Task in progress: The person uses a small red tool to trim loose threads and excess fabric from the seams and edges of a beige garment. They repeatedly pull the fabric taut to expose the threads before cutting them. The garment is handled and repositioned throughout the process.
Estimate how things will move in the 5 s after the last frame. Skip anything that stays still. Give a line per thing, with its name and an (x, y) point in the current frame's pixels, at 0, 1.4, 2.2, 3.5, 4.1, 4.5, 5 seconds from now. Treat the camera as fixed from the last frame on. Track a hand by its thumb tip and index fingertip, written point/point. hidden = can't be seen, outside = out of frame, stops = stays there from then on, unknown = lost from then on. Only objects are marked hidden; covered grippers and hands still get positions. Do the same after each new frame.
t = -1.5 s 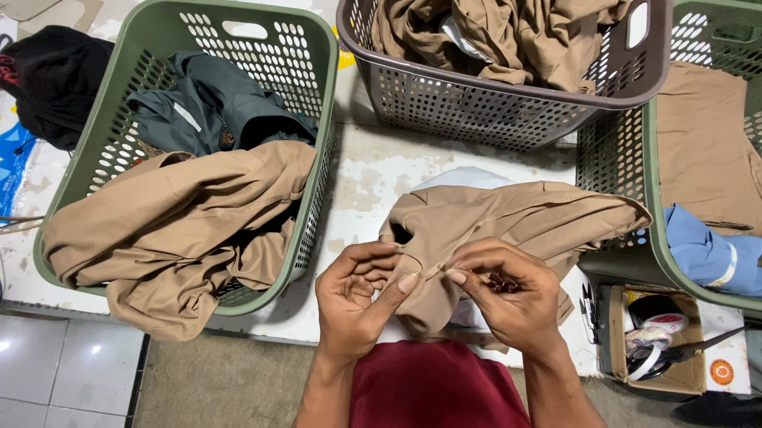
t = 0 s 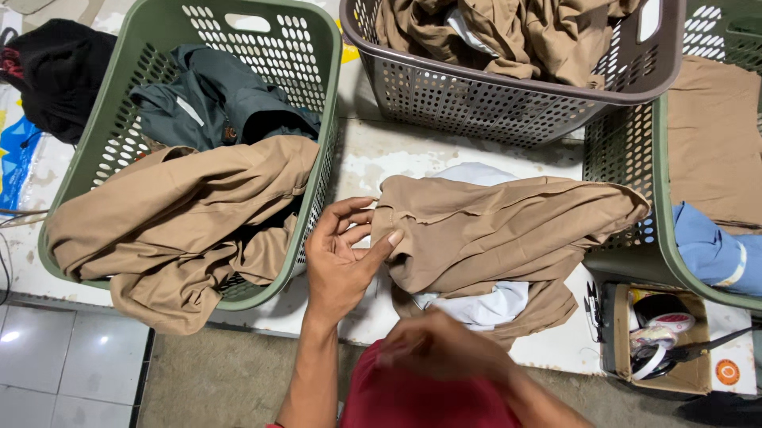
beige trousers with white pocket lining: (494, 244) (485, 244) (484, 244) (483, 244) stops
small red thread snips: hidden (551, 221) (518, 282) (527, 278) (526, 277) (507, 285) (516, 284)
left hand: (395, 233)/(368, 198) (383, 259)/(377, 259) (378, 242)/(361, 195) (422, 273)/(426, 267) (353, 309)/(338, 328) (363, 262)/(361, 266) (387, 241)/(380, 242)
right hand: (395, 364)/(379, 357) (509, 200)/(512, 202) (480, 297)/(479, 292) (484, 290)/(492, 282) (489, 288)/(494, 280) (465, 298)/(470, 291) (468, 287)/(475, 282)

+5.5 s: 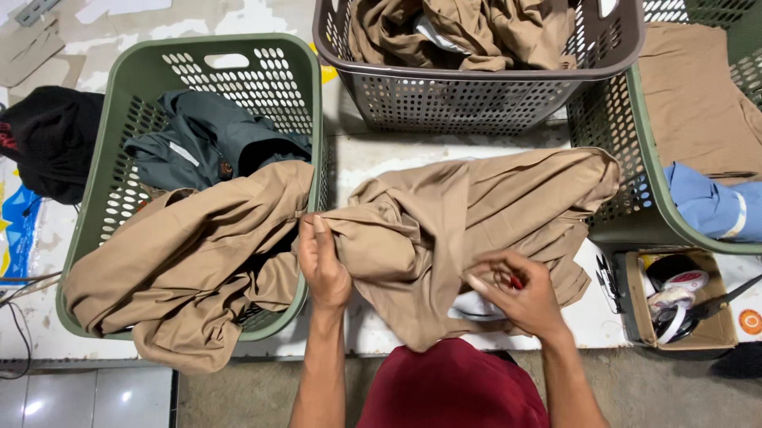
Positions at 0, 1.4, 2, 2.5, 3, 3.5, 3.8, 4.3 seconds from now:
beige trousers with white pocket lining: (458, 232) (510, 229) (504, 231) (517, 235) (506, 231) (497, 235) (488, 237) (489, 225)
small red thread snips: (512, 281) (544, 199) (541, 195) (545, 197) (490, 259) (513, 277) (554, 284) (550, 250)
left hand: (313, 224)/(332, 226) (466, 252)/(452, 253) (494, 253)/(471, 225) (425, 231)/(435, 231) (381, 178)/(386, 176) (369, 196)/(428, 217) (361, 212)/(378, 203) (467, 265)/(463, 259)
right hand: (466, 281)/(469, 259) (508, 189)/(510, 194) (503, 183)/(503, 191) (503, 189)/(508, 185) (441, 261)/(451, 245) (478, 299)/(477, 299) (525, 305)/(551, 310) (499, 263)/(508, 222)

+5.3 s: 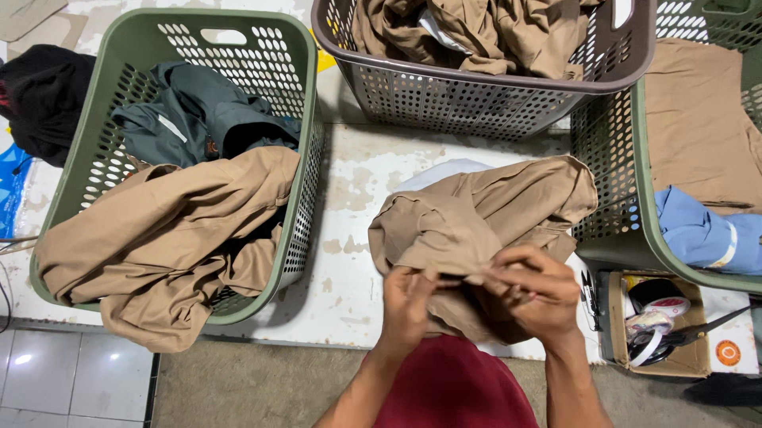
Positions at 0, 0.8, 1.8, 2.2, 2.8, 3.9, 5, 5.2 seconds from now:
beige trousers with white pocket lining: (476, 238) (477, 239) (461, 238) (465, 236) (463, 228) (471, 247) (472, 238) (473, 246)
small red thread snips: hidden (505, 308) (498, 288) (494, 279) (480, 272) (588, 215) (518, 175) (502, 195)
left hand: (435, 268)/(445, 263) (421, 274)/(425, 262) (415, 314)/(407, 267) (425, 315)/(410, 290) (427, 311)/(402, 301) (404, 269)/(400, 262) (475, 268)/(421, 195) (407, 207)/(411, 190)
right hand: (480, 270)/(481, 274) (470, 279)/(474, 279) (446, 307)/(431, 282) (458, 291)/(454, 293) (444, 314)/(434, 286) (541, 221)/(550, 193) (475, 171)/(480, 154) (452, 184)/(462, 157)

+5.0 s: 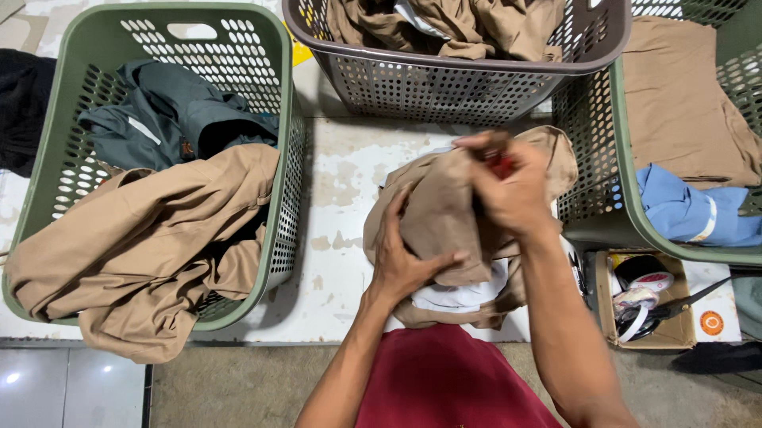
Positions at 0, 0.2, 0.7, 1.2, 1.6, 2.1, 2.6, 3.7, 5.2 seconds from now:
beige trousers with white pocket lining: (458, 226) (460, 235) (416, 198) (443, 214) (439, 216) (442, 216) (441, 225) (507, 206) (436, 219)
small red thread snips: (500, 160) (489, 182) (544, 222) (501, 227) (473, 245) (474, 262) (510, 221) outside (546, 165)
left hand: (463, 257)/(405, 186) (392, 199)/(395, 182) (317, 208)/(311, 210) (462, 267)/(419, 211) (418, 248)/(418, 253) (425, 212)/(424, 222) (406, 190)/(410, 198) (332, 163)/(309, 201) (355, 215)/(356, 226)
right hand: (458, 158)/(461, 141) (434, 173)/(443, 145) (511, 207)/(535, 207) (461, 219)/(467, 215) (437, 235)/(438, 236) (431, 255)/(441, 246) (474, 221)/(483, 214) outside (505, 153)/(510, 151)

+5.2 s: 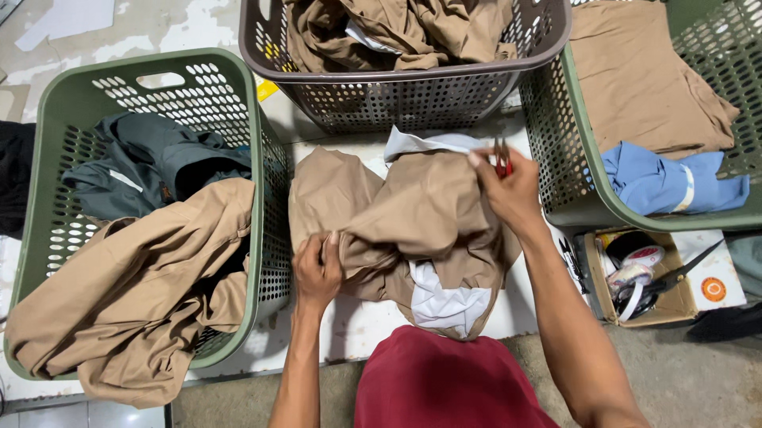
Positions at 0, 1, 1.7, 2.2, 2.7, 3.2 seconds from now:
small red thread snips: (501, 160) (525, 173) (504, 250) (497, 277) (495, 276) (503, 288)
left hand: (333, 234)/(335, 244) (379, 188)/(364, 175) (331, 197)/(327, 196) (320, 163)/(321, 170) (342, 189)/(339, 187) (376, 214)/(376, 202)
right hand: (467, 154)/(472, 151) (480, 174)/(489, 180) (525, 176)/(507, 176) (495, 283)/(502, 273) (491, 274)/(503, 266) (441, 221)/(449, 210)

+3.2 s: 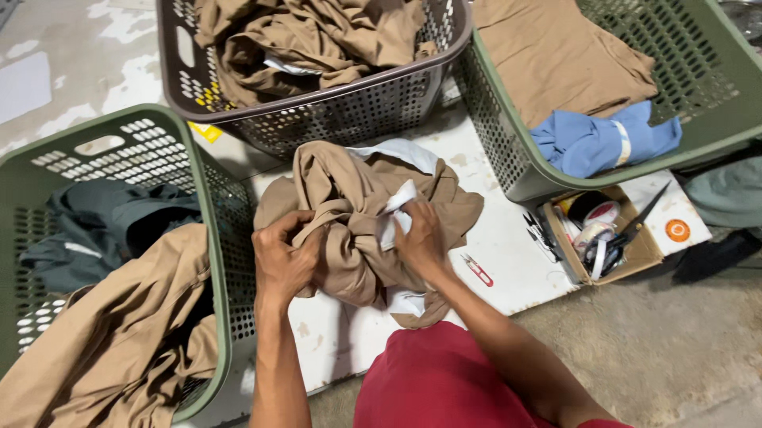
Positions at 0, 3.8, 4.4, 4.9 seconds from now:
beige trousers with white pocket lining: (363, 226) (353, 205) (371, 252) (361, 232)
left hand: (319, 230)/(316, 218) (227, 206)/(233, 213) (285, 277)/(272, 272) (214, 197)/(193, 186)
right hand: (395, 222)/(400, 210) (501, 91)/(508, 98) (461, 269)/(461, 260) (551, 296)/(537, 283)

